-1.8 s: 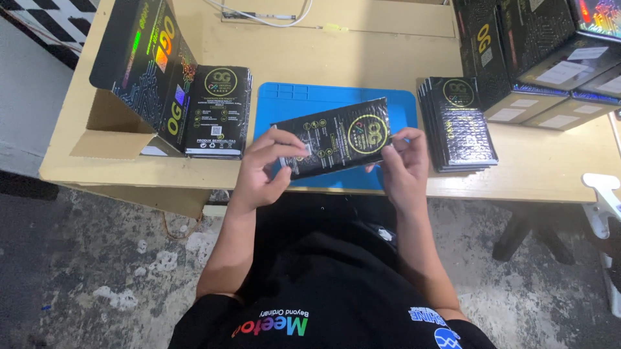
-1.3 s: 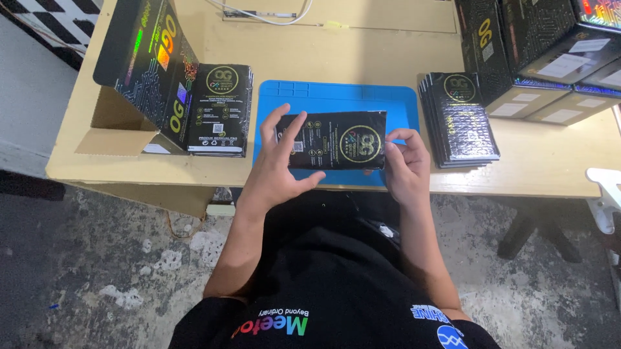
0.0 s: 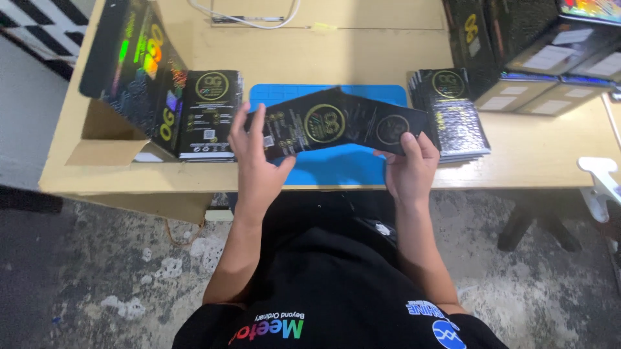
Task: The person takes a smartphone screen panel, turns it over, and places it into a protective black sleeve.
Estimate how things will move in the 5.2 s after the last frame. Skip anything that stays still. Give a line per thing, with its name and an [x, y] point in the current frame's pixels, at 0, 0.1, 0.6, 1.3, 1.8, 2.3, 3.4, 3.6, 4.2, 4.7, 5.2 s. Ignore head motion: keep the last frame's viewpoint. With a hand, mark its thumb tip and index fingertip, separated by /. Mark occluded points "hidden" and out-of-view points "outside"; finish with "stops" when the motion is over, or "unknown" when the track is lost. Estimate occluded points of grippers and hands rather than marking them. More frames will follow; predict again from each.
black sleeve with gold OG logo: [299, 123] [306, 118] [324, 131] [255, 131] stops
black screen panel with printed clear film: [380, 124] [385, 118] [375, 112] [331, 139] [334, 143] [296, 146] [284, 136] [283, 134] [282, 138] [285, 143] [287, 145]
left hand: [289, 155]/[263, 103] [296, 154]/[261, 102] [318, 157]/[297, 123] [291, 160]/[290, 139] [298, 179]/[298, 154] [268, 186]/[265, 165] [256, 181]/[253, 156] [253, 179]/[249, 154] [244, 171]/[243, 145] [244, 173]/[245, 150] [245, 175]/[248, 153]
right hand: [405, 134]/[397, 137] [413, 136]/[408, 141] [404, 131]/[399, 131] [377, 151]/[380, 141] [393, 144]/[396, 140] [341, 141]/[340, 135] [326, 187]/[325, 188] [328, 192]/[328, 192] [340, 176]/[339, 177] stops

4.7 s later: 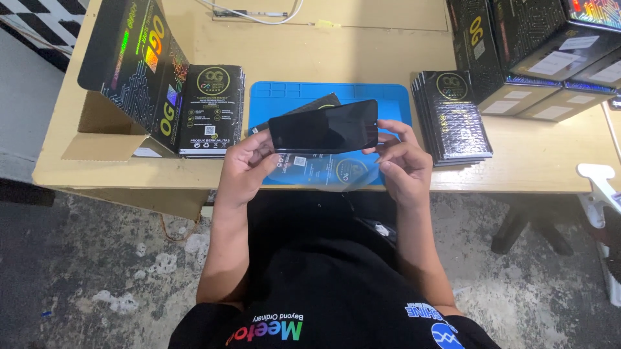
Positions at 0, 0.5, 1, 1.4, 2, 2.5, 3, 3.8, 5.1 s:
left hand: [279, 157]/[282, 133] [280, 158]/[284, 136] [280, 158]/[284, 138] [281, 159]/[285, 140] stops
right hand: [381, 163]/[380, 163] [381, 165]/[380, 165] [384, 166]/[383, 168] [383, 167]/[382, 168] [385, 164]/[383, 165] [387, 160]/[385, 162] [385, 161]/[384, 163] [387, 158]/[385, 160] [390, 153]/[387, 152]

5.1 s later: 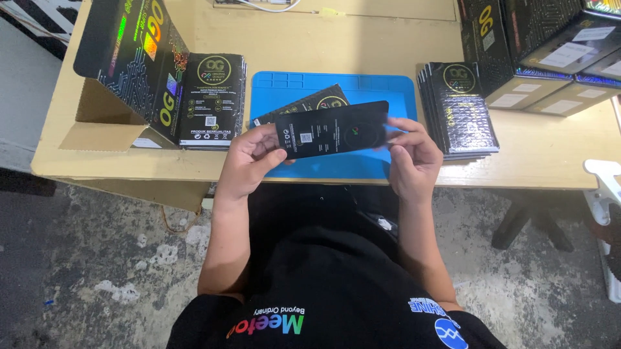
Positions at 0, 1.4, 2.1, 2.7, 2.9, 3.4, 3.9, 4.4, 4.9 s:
black screen panel with printed clear film: [332, 130] [335, 152] [336, 157] [337, 154] [337, 160] [334, 160] [333, 163] [333, 152] [334, 149]
left hand: [287, 152]/[291, 133] [284, 152]/[291, 144] [284, 146]/[291, 155] [286, 146]/[292, 156] [292, 150]/[295, 161] [291, 148]/[294, 158] [290, 149]/[293, 159] [285, 144]/[293, 151] [283, 142]/[292, 147]
right hand: [395, 146]/[392, 145] [393, 156]/[391, 158] [397, 144]/[393, 150] [400, 140]/[397, 146] [401, 141]/[398, 148] [405, 148]/[402, 158] [401, 144]/[398, 151] [397, 157]/[396, 162] [398, 156]/[397, 161]

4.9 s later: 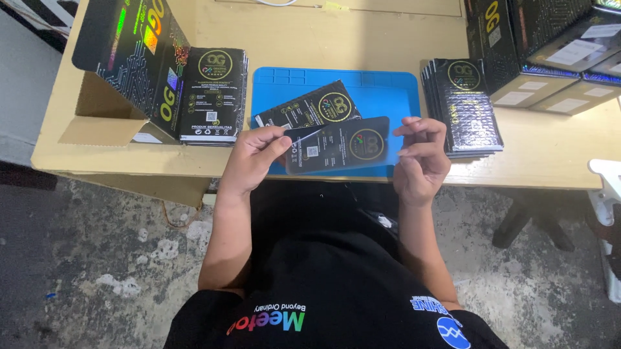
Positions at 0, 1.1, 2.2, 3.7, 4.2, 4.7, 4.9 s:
black screen panel with printed clear film: [337, 145] [358, 91] [370, 108] [367, 110] stops
left hand: [285, 138]/[294, 143] [326, 139]/[322, 128] [337, 150]/[332, 138] [335, 155]/[332, 131] stops
right hand: [402, 153]/[401, 158] [356, 175]/[354, 138] [384, 143]/[408, 94] [378, 129]/[373, 113] [382, 102]/[365, 95] [386, 103]/[372, 87] [389, 103]/[377, 90]

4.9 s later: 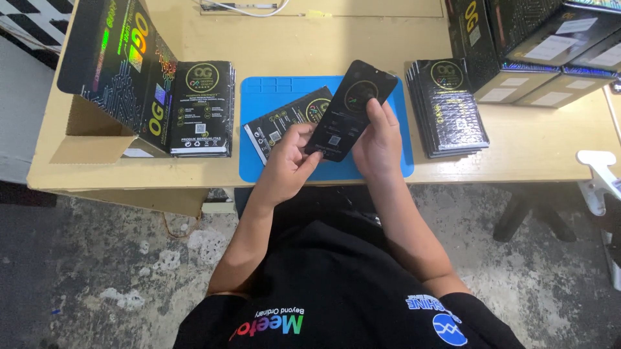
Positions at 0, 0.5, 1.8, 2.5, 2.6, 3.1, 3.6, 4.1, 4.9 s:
black screen panel with printed clear film: [350, 111] [349, 113] [324, 168] [324, 166] [325, 167] [324, 166] [324, 159] [325, 159] [320, 161]
left hand: [320, 154]/[318, 131] [323, 156]/[322, 134] [289, 131]/[309, 121] [297, 134]/[308, 125] [286, 130]/[305, 123] [299, 134]/[306, 126] [297, 129]/[307, 113] [281, 124]/[305, 118] [288, 128]/[303, 122]
right hand: [374, 102]/[361, 90] [406, 103]/[365, 95] [328, 158]/[314, 141] [330, 157]/[317, 140] [329, 157]/[317, 140] [329, 157]/[317, 142] [329, 151]/[317, 135] [329, 150]/[317, 133] [324, 151]/[312, 137]

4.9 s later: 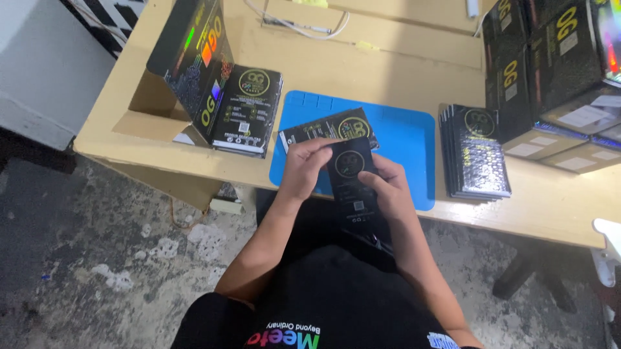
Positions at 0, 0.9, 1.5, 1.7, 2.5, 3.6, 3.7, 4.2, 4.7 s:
black screen panel with printed clear film: [355, 182] [350, 180] [346, 182] [349, 180] [349, 181] [354, 142] [344, 130] stops
left hand: [333, 146]/[347, 142] [324, 149]/[334, 147] [316, 136]/[335, 143] [320, 146]/[336, 139] [312, 142]/[331, 135] [350, 174]/[350, 141] [344, 161]/[341, 131] [348, 167]/[344, 134] [345, 164]/[338, 132]
right hand: [359, 173]/[350, 158] [354, 171]/[344, 157] [354, 174]/[345, 164] [353, 173]/[345, 162] [354, 171]/[347, 161] [382, 155]/[377, 131] [367, 164]/[357, 149] [368, 160]/[357, 160] [382, 152]/[356, 144]

